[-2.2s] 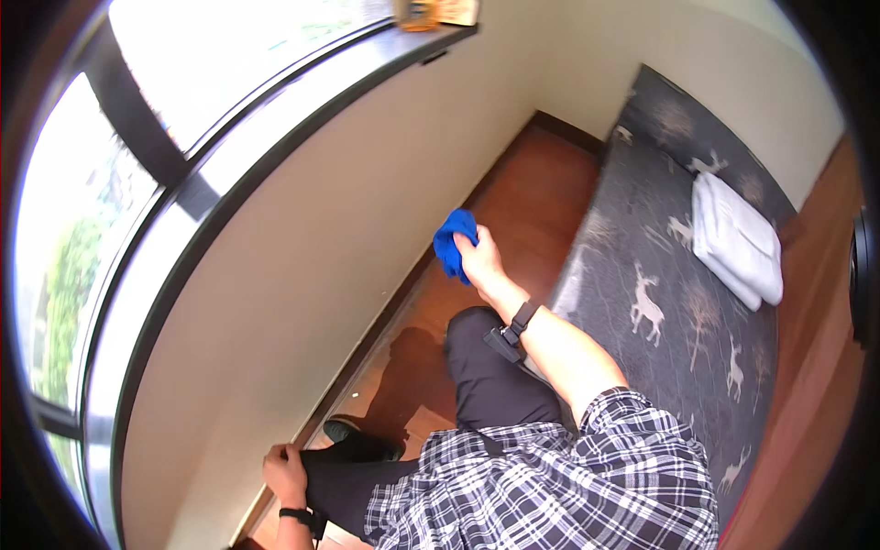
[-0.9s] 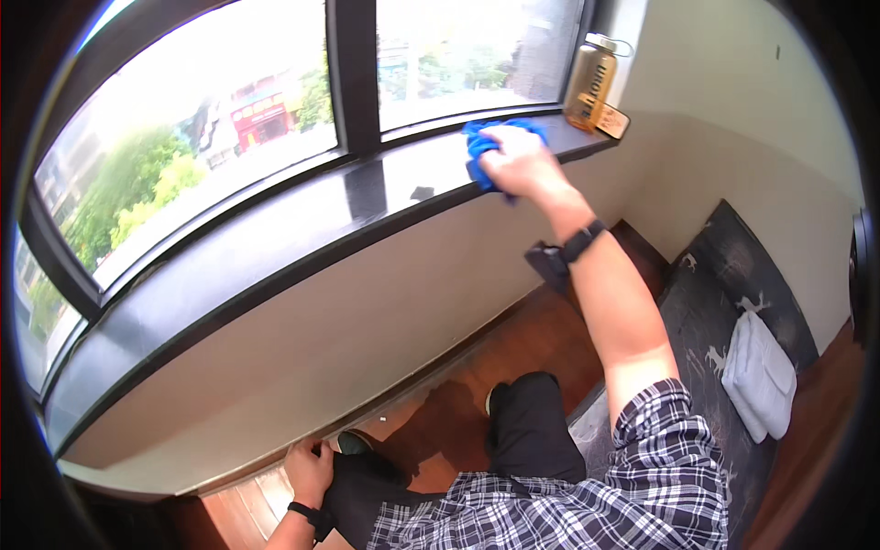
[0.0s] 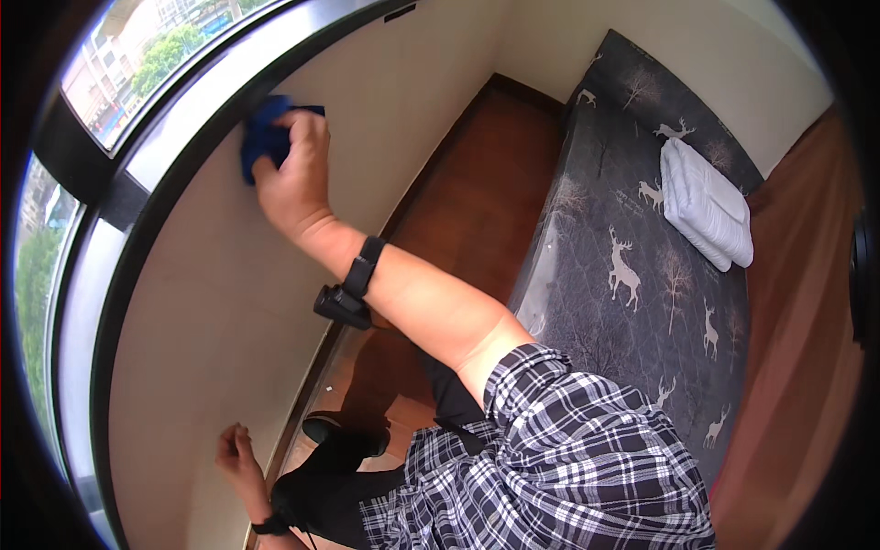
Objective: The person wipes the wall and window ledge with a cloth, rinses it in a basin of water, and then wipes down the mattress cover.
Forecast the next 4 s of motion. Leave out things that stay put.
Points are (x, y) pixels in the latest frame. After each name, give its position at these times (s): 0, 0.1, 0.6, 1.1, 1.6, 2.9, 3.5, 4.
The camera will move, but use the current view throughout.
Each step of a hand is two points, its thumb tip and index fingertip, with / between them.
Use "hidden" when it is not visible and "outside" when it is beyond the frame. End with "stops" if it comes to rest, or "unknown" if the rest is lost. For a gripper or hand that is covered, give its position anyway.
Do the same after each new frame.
blue cleaning cloth: (272, 135) (274, 170) (326, 248) (315, 332) (311, 347) (287, 217) (248, 351) (281, 379)
left hand: (241, 430)/(244, 428) (229, 414)/(234, 413) (253, 411)/(254, 409) (295, 411)/(292, 408) (314, 413)/(308, 408) (312, 392)/(308, 388) (282, 390)/(293, 372) (275, 381)/(289, 360)
right hand: (268, 158)/(278, 121) (269, 190)/(277, 153) (325, 252)/(339, 220) (315, 314)/(311, 314) (329, 324)/(338, 315) (275, 212)/(295, 175) (260, 355)/(241, 335) (306, 387)/(280, 373)

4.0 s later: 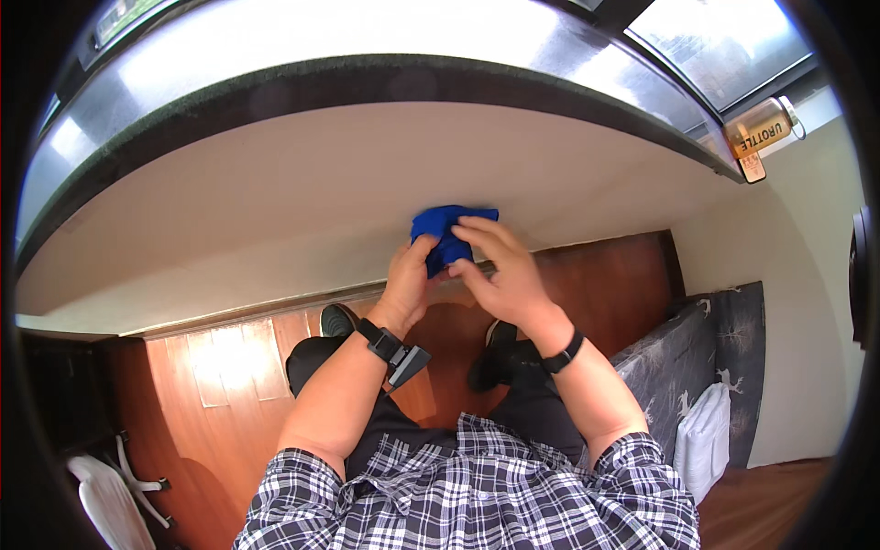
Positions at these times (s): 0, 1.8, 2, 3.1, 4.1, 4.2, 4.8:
blue cleaning cloth: (445, 234) (377, 245) (334, 213) (240, 174) (279, 251) (286, 256) (301, 277)
left hand: (433, 230)/(449, 230) (387, 247)/(387, 244) (316, 199)/(324, 193) (260, 172)/(248, 168) (272, 253)/(263, 241) (283, 261)/(274, 249) (303, 281)/(301, 270)
right hand: (471, 260)/(470, 230) (617, 61)/(610, 70) (559, 43)/(551, 46) (577, 150)/(564, 135) (547, 44)/(544, 39) stops

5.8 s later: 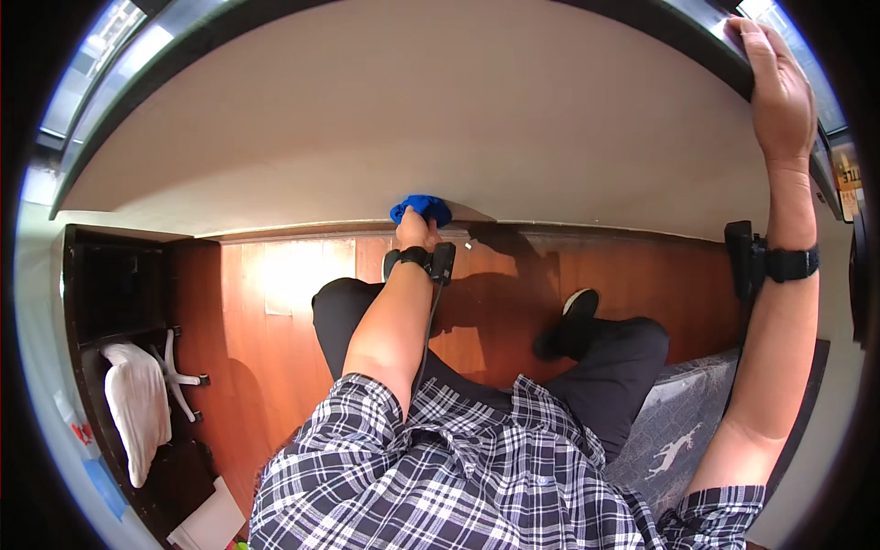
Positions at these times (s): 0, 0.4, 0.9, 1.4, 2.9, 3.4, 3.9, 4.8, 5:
blue cleaning cloth: (421, 210) (455, 140) (334, 67) (432, 49) (357, 128) (351, 168) (380, 181) (381, 186) (390, 184)
left hand: (412, 202)/(418, 204) (450, 131)/(442, 123) (310, 44)/(288, 45) (430, 45)/(397, 27) (348, 114)/(337, 113) (355, 156)/(363, 154) (372, 192)/(370, 167) (365, 160)/(380, 165) (370, 158)/(380, 166)
right hand: (751, 30)/(733, 20) (721, 10)/(720, 16) (703, 6)/(701, 15) (711, 11)/(709, 20) (736, 34)/(730, 29) (718, 15)/(715, 23) (731, 46)/(723, 50) (722, 52)/(721, 40) (729, 59)/(724, 46)

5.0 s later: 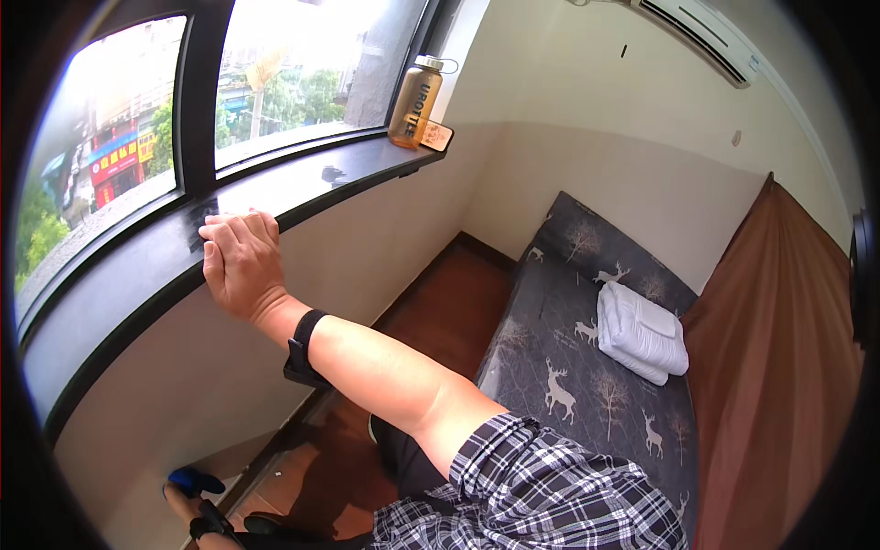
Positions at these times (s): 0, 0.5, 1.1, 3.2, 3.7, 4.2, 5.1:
blue cleaning cloth: (194, 481) (191, 485) (191, 481) (226, 475) (250, 501) (196, 479) (90, 473)
left hand: (168, 474)/(177, 474) (175, 478)/(181, 480) (171, 477)/(180, 473) (221, 473)/(217, 470) (237, 494)/(238, 494) (181, 485)/(177, 480) unknown
right hand: (212, 244)/(209, 235) (207, 247)/(207, 235) (207, 244)/(209, 237) (228, 220)/(221, 215) (224, 269)/(225, 232) (210, 235)/(222, 217) (231, 386)/(216, 365)

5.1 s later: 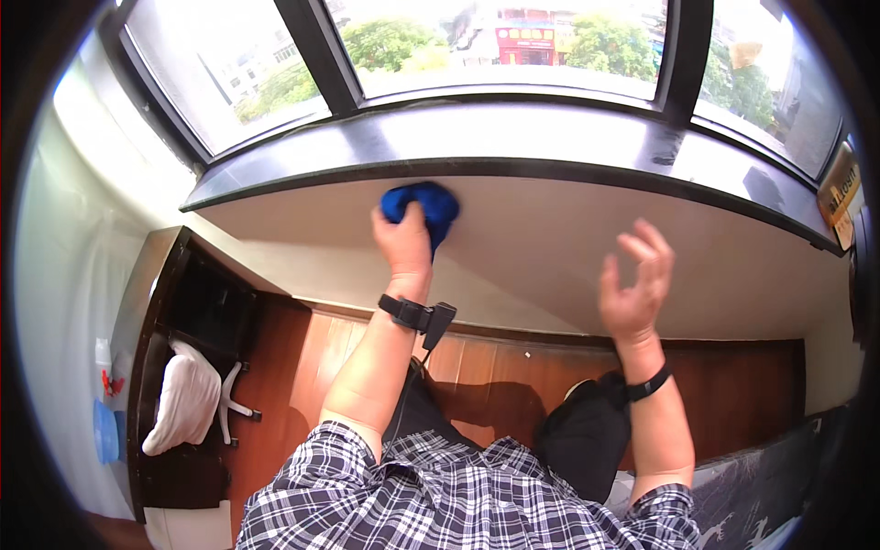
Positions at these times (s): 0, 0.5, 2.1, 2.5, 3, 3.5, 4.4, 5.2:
blue cleaning cloth: (422, 209) (411, 210) (508, 250) (470, 234) (482, 301) (510, 325) (416, 223) (463, 297)
left hand: (411, 201)/(401, 195) (399, 190)/(385, 186) (458, 298)/(463, 293) (414, 278)/(420, 279) (399, 282)/(408, 284) (404, 295)/(413, 298) (405, 291)/(412, 291) (394, 299)/(401, 298)
right hand: (615, 259)/(624, 239) (545, 334)/(550, 319) (512, 263)/(534, 238) (475, 249)/(458, 235) (475, 317)/(464, 309) (508, 336)/(502, 332) (431, 239)/(406, 229) (459, 316)/(452, 312)

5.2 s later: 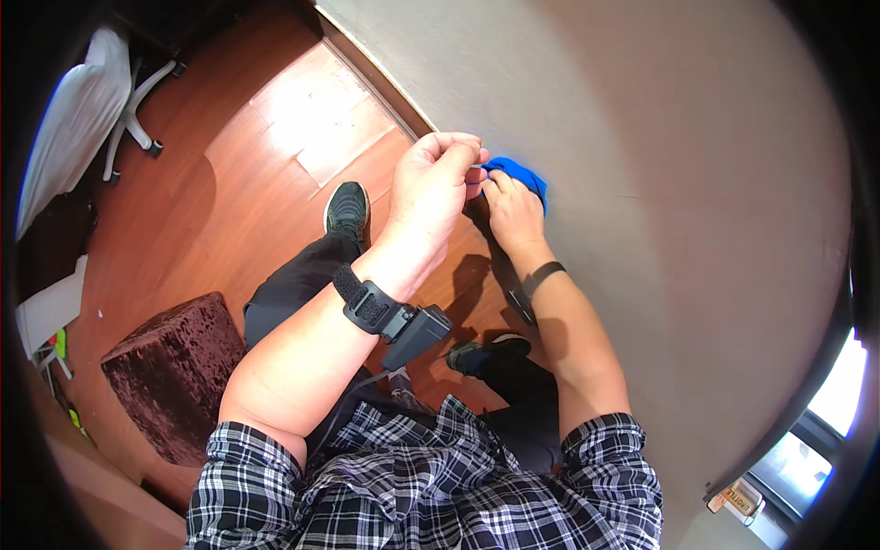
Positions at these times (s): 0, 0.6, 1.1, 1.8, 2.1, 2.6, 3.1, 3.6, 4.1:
blue cleaning cloth: (517, 180) (595, 149) (628, 356) (445, 481) (444, 485) (440, 473) (433, 464) (501, 504) (500, 494)
left hand: (472, 141)/(479, 144) (467, 139)/(472, 140) (459, 123)/(459, 118) (750, 345)/(782, 355) (770, 357)/(796, 362) (761, 327)/(780, 309) (758, 347)/(775, 327) (752, 364)/(767, 335) (762, 351)/(780, 331)
right hand: (492, 196)/(488, 181) (581, 175)/(586, 142) (627, 378)/(636, 370) (466, 459)/(445, 488) (467, 458)/(444, 492) (455, 443)/(435, 481) (431, 462)/(430, 472) (512, 496)/(506, 506) (520, 475)/(488, 504)

